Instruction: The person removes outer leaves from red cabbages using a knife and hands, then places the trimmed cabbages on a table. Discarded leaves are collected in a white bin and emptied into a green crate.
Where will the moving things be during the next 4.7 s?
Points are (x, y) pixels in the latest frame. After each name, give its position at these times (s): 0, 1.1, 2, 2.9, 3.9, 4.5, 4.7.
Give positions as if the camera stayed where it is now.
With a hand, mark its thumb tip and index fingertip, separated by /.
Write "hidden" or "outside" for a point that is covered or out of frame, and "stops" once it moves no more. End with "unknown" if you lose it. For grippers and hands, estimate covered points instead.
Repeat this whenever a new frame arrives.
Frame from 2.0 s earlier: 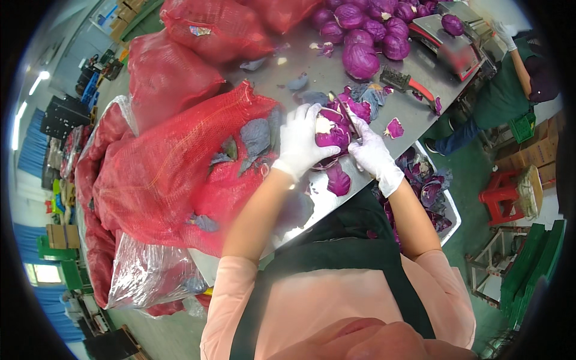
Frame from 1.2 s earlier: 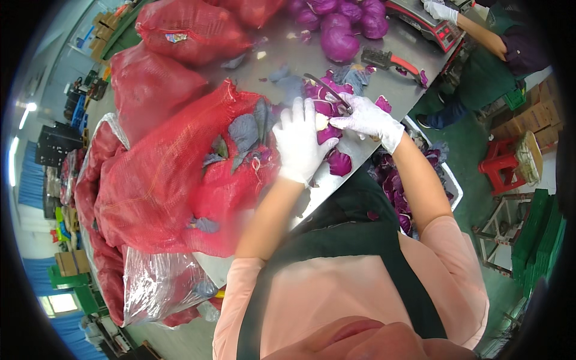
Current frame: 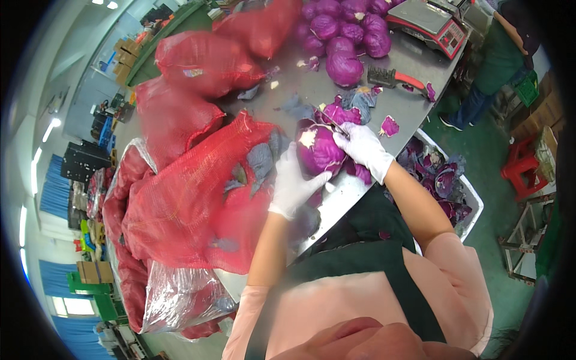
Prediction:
red cabbage: (320, 148) (311, 158) (331, 163) (335, 159) (298, 183) (269, 186) (269, 180)
curved knife: (335, 126) (337, 123) (332, 143) (343, 138) (314, 164) (336, 125) (342, 111)
left hand: (327, 172)/(294, 141) (313, 177)/(289, 137) (347, 181)/(317, 141) (349, 177)/(319, 138) (314, 210)/(280, 168) (257, 211)/(258, 171) (261, 202)/(254, 154)
right hand: (335, 135)/(341, 131) (339, 134)/(337, 122) (346, 158)/(342, 141) (349, 162)/(344, 136) (323, 179)/(314, 157) (330, 148)/(325, 136) (345, 136)/(340, 115)

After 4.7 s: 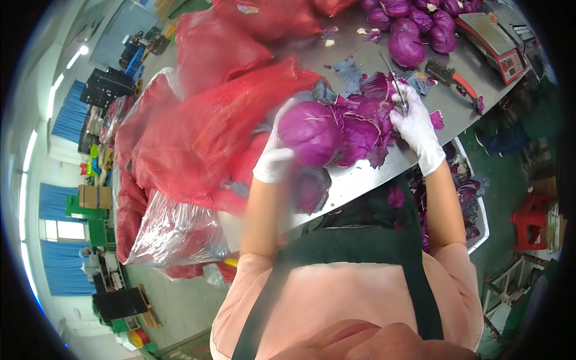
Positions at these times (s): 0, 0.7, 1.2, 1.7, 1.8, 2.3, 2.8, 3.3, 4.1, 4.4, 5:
red cabbage: (309, 132) (352, 127) (371, 117) (374, 116) (366, 118) (369, 120) (364, 123) (373, 127) (366, 126) (338, 142) (337, 143)
curved knife: (397, 88) (364, 133) hidden hidden hidden (379, 103) (395, 86) (372, 85) (372, 89) (377, 104) (362, 125)
left hand: (297, 153)/(298, 102) (368, 143)/(342, 102) (382, 123)/(354, 96) (383, 121)/(357, 94) (377, 128)/(352, 93) (379, 132)/(351, 95) (368, 143)/(349, 99) (371, 147)/(356, 102) (366, 140)/(358, 101) (345, 163)/(332, 120) (338, 161)/(325, 120)
right hand: (393, 114)/(393, 91) (388, 148)/(375, 115) (404, 121)/(393, 91) (408, 95)/(400, 78) (421, 89)/(416, 73) (391, 128)/(381, 97) (396, 108)/(390, 82) (392, 107)/(375, 89) (370, 108)/(370, 101) (375, 112)/(373, 106) (367, 148)/(356, 133)

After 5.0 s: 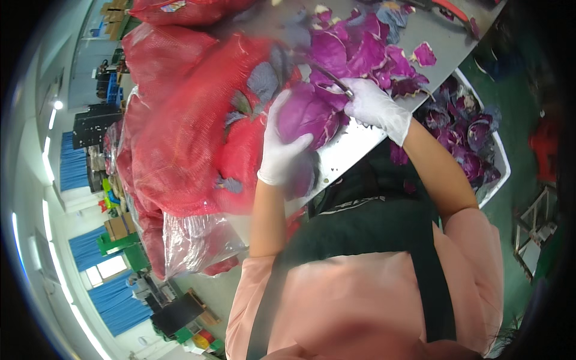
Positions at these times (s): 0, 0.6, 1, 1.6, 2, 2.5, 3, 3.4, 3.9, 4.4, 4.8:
red cabbage: (308, 115) (286, 97) (258, 89) (270, 83) (266, 104) (266, 109) (263, 88) (308, 54) (351, 25) outside outside
curved knife: (335, 82) (307, 66) (351, 25) (281, 47) (289, 63) (324, 71) (274, 60) (355, 9) (389, 4) outside outside
left hand: (313, 137)/(287, 92) (308, 113)/(259, 72) (243, 102)/(232, 69) (258, 92)/(247, 62) (256, 131)/(237, 64) (256, 134)/(238, 67) (211, 105)/(251, 67) (280, 66)/(271, 41) (301, 21)/(310, 22) (346, 118)/(332, 69) (317, 135)/(297, 97)
right hand: (347, 108)/(332, 92) (313, 100)/(299, 58) (357, 63)/(341, 36) (295, 106)/(276, 37) (309, 124)/(287, 73) (304, 119)/(309, 99) (281, 99)/(266, 37) (348, 18)/(340, 35) (394, 8)/(374, 29) outside unknown

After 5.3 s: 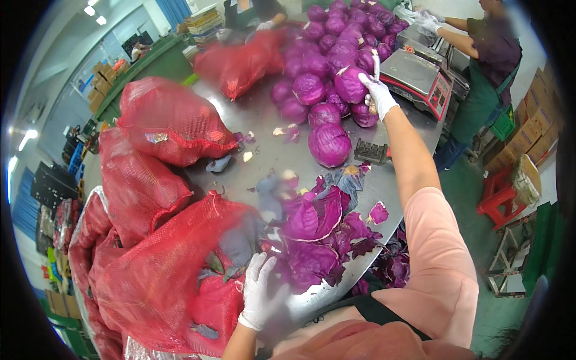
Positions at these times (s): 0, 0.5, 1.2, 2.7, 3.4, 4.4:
curved knife: (375, 74) (344, 174) (375, 194) (330, 207) (319, 211) (328, 210)
bunch of loose cabbage leaves: (320, 232) (320, 232) (361, 246) (407, 257) stops
left hand: (287, 287)/(274, 260) (305, 312)/(292, 271) (371, 274)/(364, 224) (388, 284)/(396, 270) (227, 350)/(210, 344) (236, 353)/(227, 342)
right hand: (361, 77)/(368, 77) (372, 174)/(350, 159) (393, 216)/(382, 200) (344, 221)/(328, 202) (342, 216)/(329, 202) unknown

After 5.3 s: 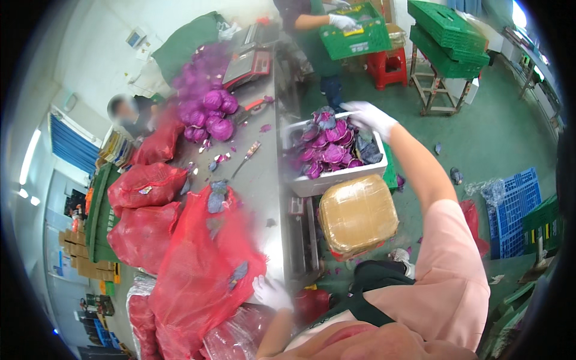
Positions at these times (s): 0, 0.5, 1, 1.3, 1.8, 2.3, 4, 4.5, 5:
white foam bin: (334, 153) (334, 153) (334, 153) (334, 153) (334, 153) (334, 153) (369, 156) (433, 114) hidden
left hand: (271, 281)/(261, 277) (271, 279)/(259, 277) (269, 284)/(257, 281) (273, 276)/(265, 274) (267, 280)/(256, 277) (375, 215)/(364, 201) (306, 173)/(301, 174) (342, 77)/(338, 76) (488, 11)/(489, 12)
right hand: (347, 116)/(341, 114) (283, 123)/(269, 122) (449, 225)/(450, 229) (467, 260)/(465, 264) (458, 215)/(456, 219) (504, 180)/(504, 183) (417, 143)/(421, 146) (493, 128)/(499, 136) unknown

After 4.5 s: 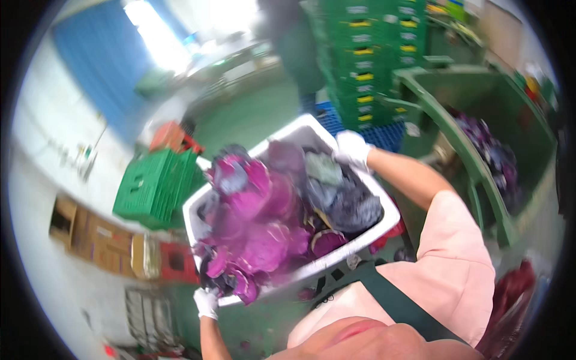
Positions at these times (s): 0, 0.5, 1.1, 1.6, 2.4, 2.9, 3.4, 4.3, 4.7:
white foam bin: (288, 211) (446, 125) (457, 43) (470, 100) (481, 94) (509, 67) (501, 63) (513, 271) (232, 356)
left hand: (217, 288)/(213, 290) (244, 83)/(245, 82) outside/(404, 6) (421, 101)/(426, 103) (407, 5)/(417, 6) (468, 17)/(469, 26) outside/(448, 5) unknown
right hand: (334, 158)/(340, 152) (527, 94)/(529, 100) (481, 43)/(486, 49) (489, 57)/(493, 61) (544, 116)/(546, 123) (555, 121)/(557, 128) (548, 106)/(552, 115) unknown

